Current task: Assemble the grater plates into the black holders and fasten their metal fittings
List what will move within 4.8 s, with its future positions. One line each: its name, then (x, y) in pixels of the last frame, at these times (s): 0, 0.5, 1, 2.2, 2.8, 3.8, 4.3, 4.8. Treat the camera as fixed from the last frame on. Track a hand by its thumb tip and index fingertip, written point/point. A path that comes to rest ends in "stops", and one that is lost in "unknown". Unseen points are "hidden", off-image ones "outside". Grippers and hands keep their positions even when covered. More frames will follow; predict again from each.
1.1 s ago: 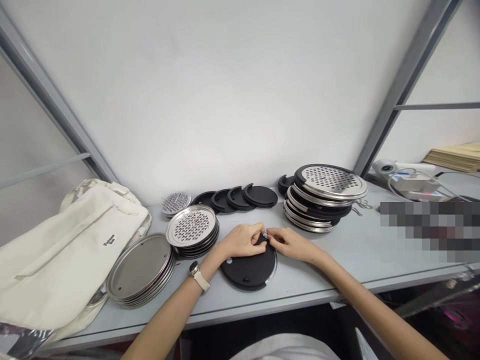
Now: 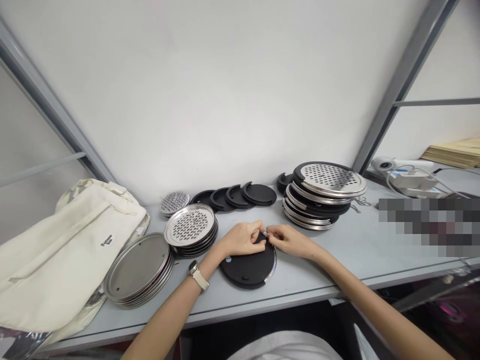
left hand: (262, 243)/(263, 237) (261, 240)/(258, 235) (263, 242)/(258, 242) (261, 244)/(257, 242) (261, 244)/(258, 243) (261, 245)/(255, 243) stops
right hand: (269, 237)/(279, 242) (267, 231)/(279, 240) (266, 235)/(267, 244) (269, 239)/(277, 245) (268, 239)/(276, 247) (269, 230)/(269, 234) (267, 229)/(271, 238) (265, 234)/(271, 246)

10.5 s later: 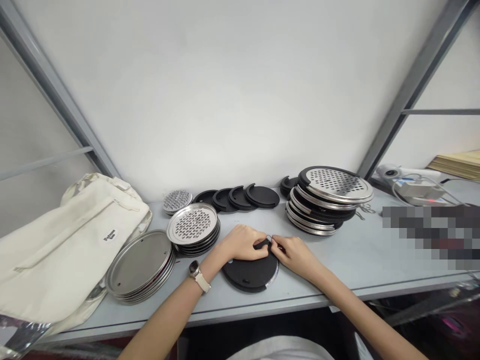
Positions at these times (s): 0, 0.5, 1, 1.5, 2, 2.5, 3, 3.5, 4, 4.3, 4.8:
left hand: (265, 248)/(256, 248) (265, 247)/(265, 240) (266, 246)/(264, 242) (266, 247)/(265, 238) (266, 247)/(263, 242) (265, 248)/(262, 244) (262, 244)/(267, 240) (263, 246)/(260, 244) (265, 248)/(262, 247) (267, 248)/(264, 244) (267, 249)/(265, 242)

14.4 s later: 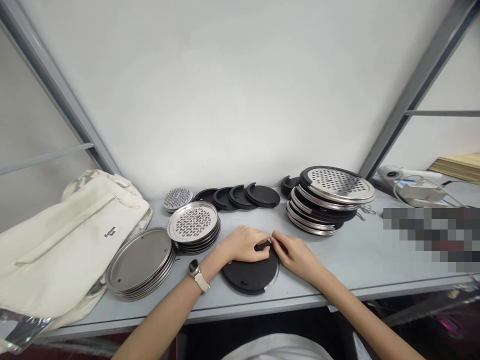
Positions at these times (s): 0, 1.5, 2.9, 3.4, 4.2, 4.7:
right hand: (273, 241)/(277, 249) (271, 240)/(275, 250) (272, 239)/(269, 249) (272, 239)/(270, 249) (272, 240)/(264, 246) (272, 241)/(260, 244)

